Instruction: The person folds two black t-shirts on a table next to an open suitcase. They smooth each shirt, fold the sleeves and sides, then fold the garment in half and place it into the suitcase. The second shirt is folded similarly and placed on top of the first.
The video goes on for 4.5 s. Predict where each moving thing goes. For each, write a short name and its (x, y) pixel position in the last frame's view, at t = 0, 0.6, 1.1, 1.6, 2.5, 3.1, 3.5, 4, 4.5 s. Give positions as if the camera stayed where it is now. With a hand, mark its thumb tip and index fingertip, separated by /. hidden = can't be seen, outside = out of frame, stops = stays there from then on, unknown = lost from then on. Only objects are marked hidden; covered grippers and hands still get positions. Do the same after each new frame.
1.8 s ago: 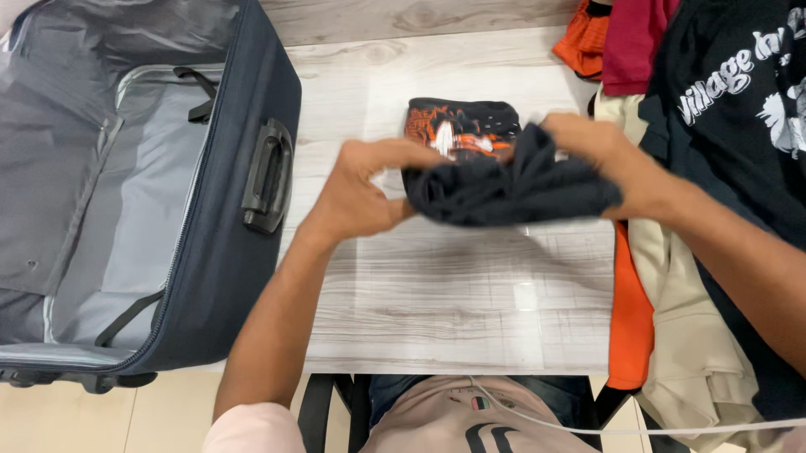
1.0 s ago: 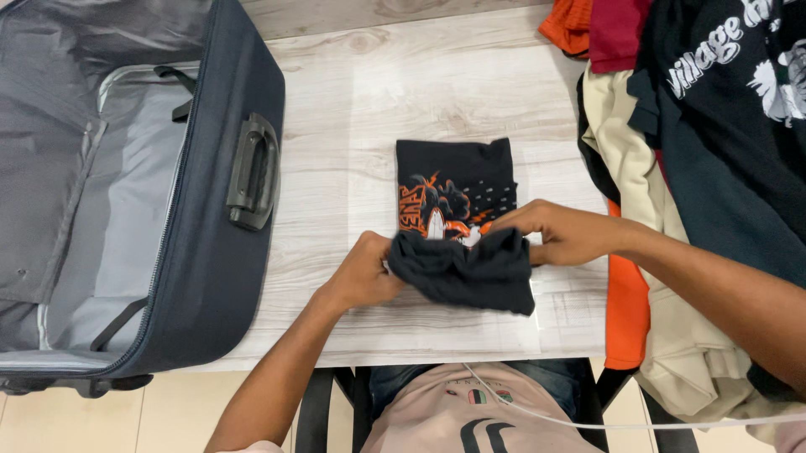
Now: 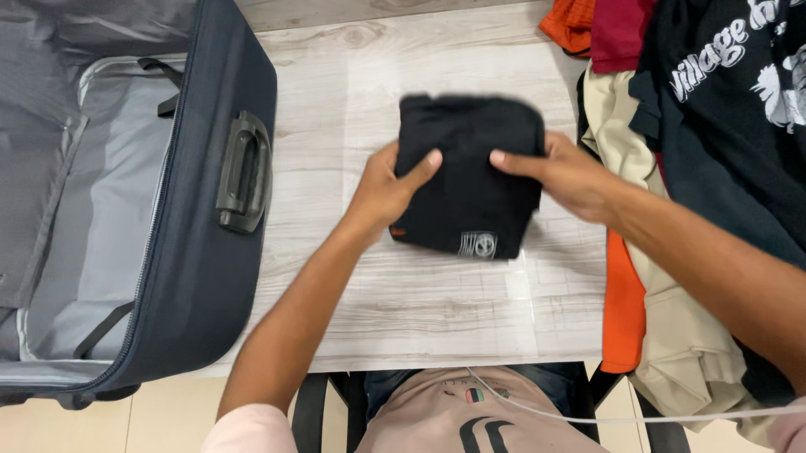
black t-shirt with orange graphic: (466, 174) (479, 173) (465, 30) (473, 210) (480, 186) (474, 194) (479, 212) (476, 205) (483, 214)
left hand: (442, 153)/(442, 145) (426, 176)/(429, 149) outside (426, 271)/(432, 250) (436, 198)/(421, 173) (475, 181)/(453, 136) (416, 197)/(386, 228) (435, 204)/(396, 197) (463, 235)/(438, 197)
right hand: (495, 158)/(490, 146) (565, 188)/(505, 134) outside (538, 264)/(498, 235) (530, 185)/(524, 166) (501, 219)/(484, 177) (532, 182)/(555, 144) (517, 202)/(557, 137) (502, 223)/(509, 183)

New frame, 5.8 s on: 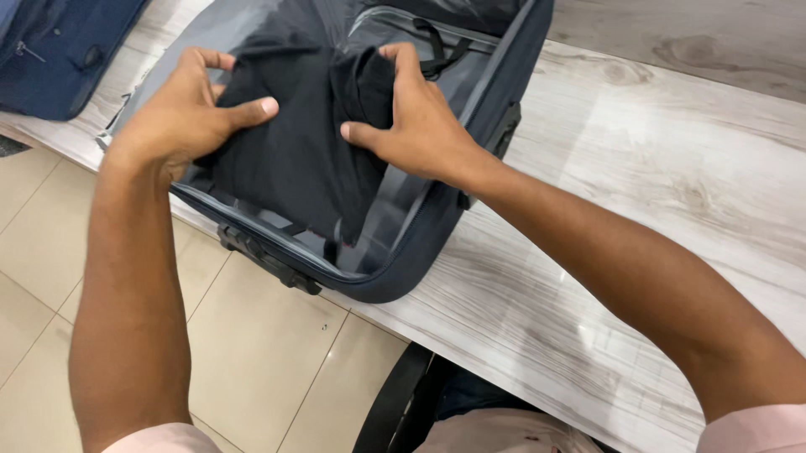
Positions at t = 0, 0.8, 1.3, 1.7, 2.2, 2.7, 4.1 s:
black t-shirt with orange graphic: (302, 132) (358, 219) (358, 187) stops
left hand: (275, 104)/(234, 57) (324, 221)/(309, 204) (404, 130)/(374, 74) (585, 168)/(576, 106) (660, 186)/(642, 135) (711, 145)/(719, 176) outside
right hand: (354, 132)/(385, 59) (397, 200)/(402, 168) (490, 127)/(505, 103) outside outside (718, 203)/(717, 189) outside

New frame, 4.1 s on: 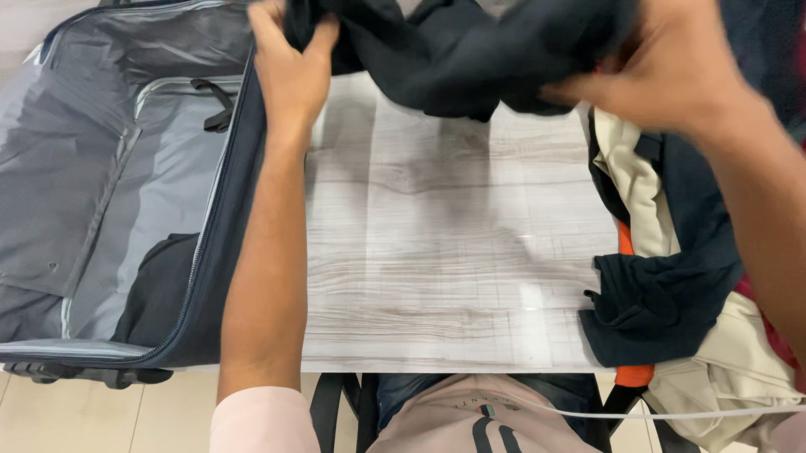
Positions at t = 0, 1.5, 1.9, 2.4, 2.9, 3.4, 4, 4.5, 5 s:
black t-shirt with white lettering: (460, 57) (457, 216) (456, 221) (451, 248) (456, 228) (456, 217) (462, 203) (471, 184) (461, 176)
left hand: (325, 26)/(293, 20) (416, 210)/(383, 184) (435, 239)/(410, 181) (390, 170)/(387, 162) (372, 95)/(375, 102) (408, 166)/(387, 160) (431, 171)/(395, 131) (430, 150)/(398, 112) (463, 258)/(420, 271)
right hand: (575, 82)/(594, 50) (482, 205)/(474, 181) (504, 225)/(510, 212) (486, 196)/(492, 173) (509, 189)/(511, 152) (514, 175)/(526, 154) (511, 163)/(540, 116) (531, 121)/(551, 81) (495, 241)/(534, 215)

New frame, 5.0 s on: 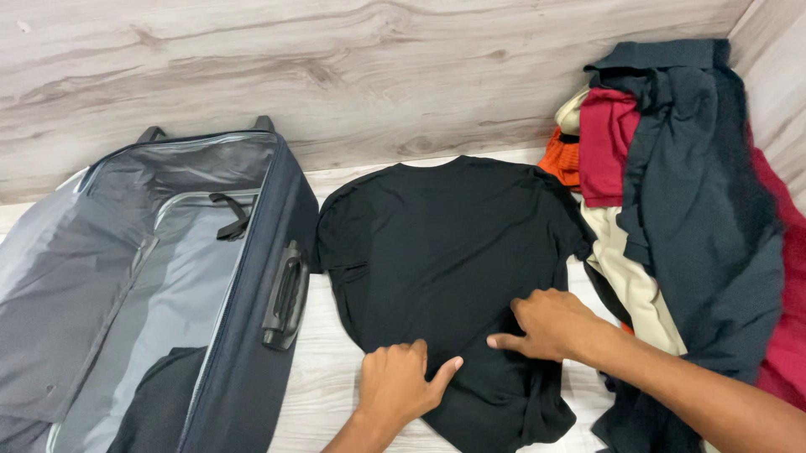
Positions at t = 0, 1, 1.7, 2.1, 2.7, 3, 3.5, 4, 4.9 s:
left hand: (459, 363)/(418, 376) (498, 401)/(435, 331) (386, 366)/(379, 340) (469, 404)/(433, 349) (438, 392)/(426, 413) (467, 412)/(442, 400) (454, 377)/(449, 391) (323, 375)/(331, 391) (406, 276)/(359, 234)
right hand: (490, 344)/(526, 315) (524, 346)/(513, 325) (581, 277)/(585, 258) (519, 384)/(521, 297) (541, 319)/(547, 302) (514, 409)/(494, 356) (496, 382)/(478, 341) (584, 295)/(569, 293) (544, 280)/(578, 243)

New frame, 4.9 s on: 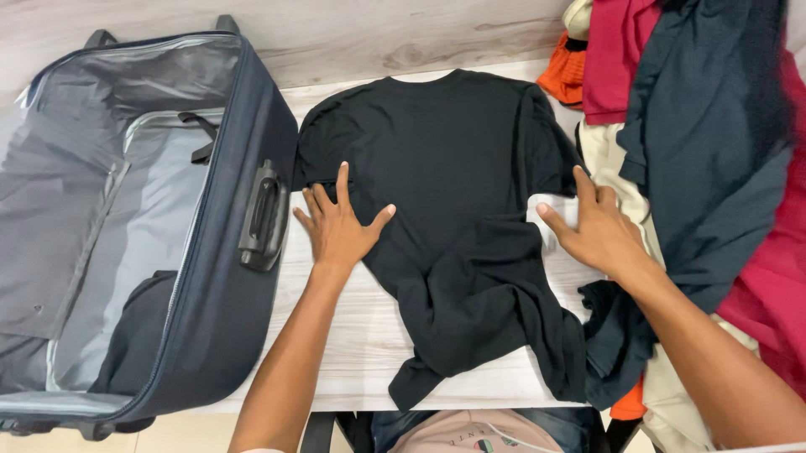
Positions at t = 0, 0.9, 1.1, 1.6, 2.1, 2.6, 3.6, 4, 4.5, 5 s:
black t-shirt with white lettering: (441, 226) (450, 235) (443, 237) (448, 236) (457, 222) (437, 197) (435, 255) (451, 226) (463, 223) (451, 240)
left hand: (394, 210)/(342, 165) (420, 226)/(392, 193) (464, 142)/(435, 129) (494, 122)/(473, 114) (485, 59)/(464, 62) (529, 350)/(516, 287) (505, 206)/(506, 187) (525, 167)/(517, 127) (528, 142)/(520, 113) (518, 197)/(491, 201)
right hand: (541, 212)/(581, 171) (563, 106)/(582, 41) (520, 146)/(538, 94) (537, 297)/(551, 278) (566, 283)/(606, 263) (550, 279)/(565, 268) (525, 387)/(497, 357) (539, 398)/(539, 335) (588, 426)/(600, 388) (611, 353)/(637, 337)

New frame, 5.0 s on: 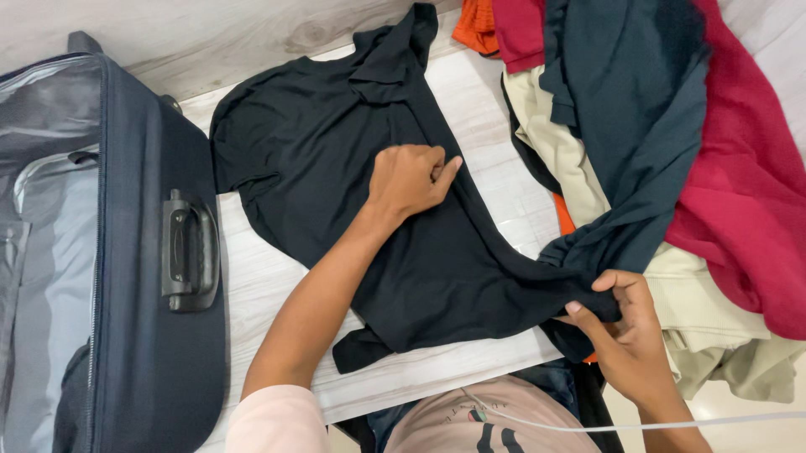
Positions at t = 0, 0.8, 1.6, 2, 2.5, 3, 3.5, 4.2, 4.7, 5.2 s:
black t-shirt with white lettering: (397, 226) (402, 246) (413, 223) (403, 230) (393, 225) (397, 227) (392, 221) (391, 224) (386, 220) (398, 202)
left hand: (457, 165)/(431, 175) (449, 207)/(429, 156) (431, 74)/(403, 46) (406, 14)/(407, 32) (403, 38)/(348, 39) (394, 30)/(397, 55) (291, 58)/(294, 69) (310, 40)/(326, 64) (320, 80)/(296, 66) (437, 86)/(410, 45)
right hand: (573, 306)/(595, 284) (577, 343)/(599, 309) (563, 400)/(568, 399) (559, 389)/(573, 382) (561, 376)/(564, 375) (567, 374)/(568, 377) (565, 373)/(563, 375) (561, 364)/(558, 368) (543, 339)/(521, 309) (466, 300)/(467, 245)

